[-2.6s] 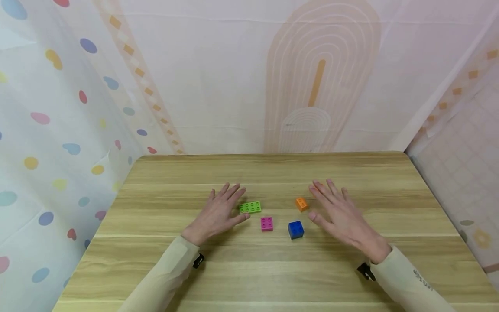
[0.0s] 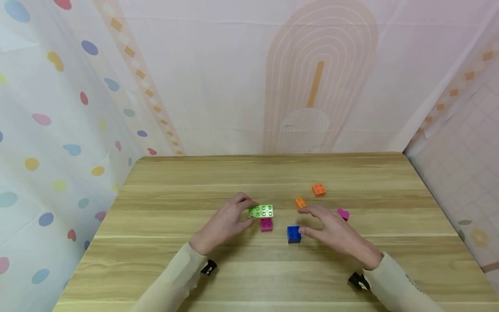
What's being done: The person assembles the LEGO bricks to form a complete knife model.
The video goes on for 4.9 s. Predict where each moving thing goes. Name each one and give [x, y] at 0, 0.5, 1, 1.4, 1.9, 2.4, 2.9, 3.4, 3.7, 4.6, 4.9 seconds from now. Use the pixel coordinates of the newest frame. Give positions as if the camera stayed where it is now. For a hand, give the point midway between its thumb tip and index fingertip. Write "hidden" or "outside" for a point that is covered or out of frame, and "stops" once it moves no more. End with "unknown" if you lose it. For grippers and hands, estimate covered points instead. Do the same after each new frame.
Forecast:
lime green 2x4 plate: [261, 211] [275, 217] [287, 223] [292, 226] [294, 229] [294, 230] [293, 230] [289, 231] stops
left hand: [246, 212] [260, 219] [270, 223] [276, 227] [278, 230] [278, 231] stops
right hand: [287, 218] [283, 216] [282, 220] [285, 225] [286, 229] [287, 231] [285, 232] [282, 234] stops

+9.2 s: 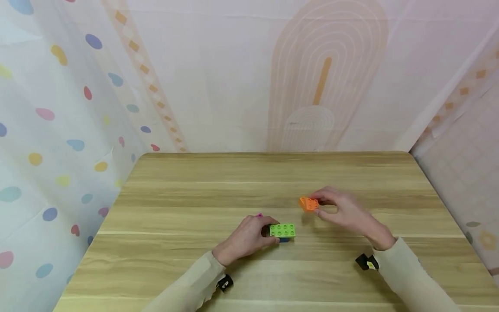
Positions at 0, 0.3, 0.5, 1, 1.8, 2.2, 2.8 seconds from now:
orange square brick: [311, 205] [299, 215] [293, 222] [286, 226] [283, 230] stops
right hand: [299, 204] [288, 215] [281, 221] [273, 226] [271, 231] stops

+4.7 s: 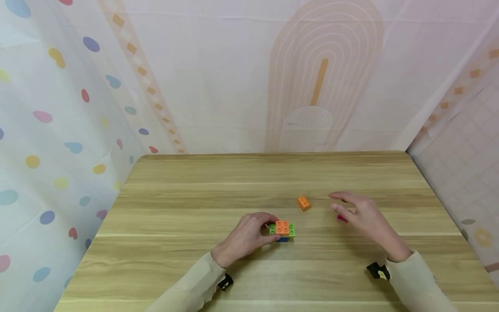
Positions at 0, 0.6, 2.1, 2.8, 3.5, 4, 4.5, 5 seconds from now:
magenta square brick: [343, 217] [345, 214] [322, 213] [298, 222] [287, 224] stops
right hand: [317, 201] [333, 203] [307, 213] [282, 223] [271, 226] stops

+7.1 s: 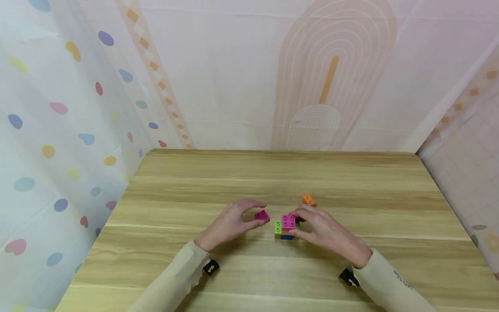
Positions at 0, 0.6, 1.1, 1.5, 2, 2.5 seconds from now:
magenta square brick: [263, 217] [262, 216] [260, 216] [262, 211] [263, 208] [273, 210]
left hand: [254, 213] [251, 216] [251, 216] [251, 211] [254, 208] [263, 208]

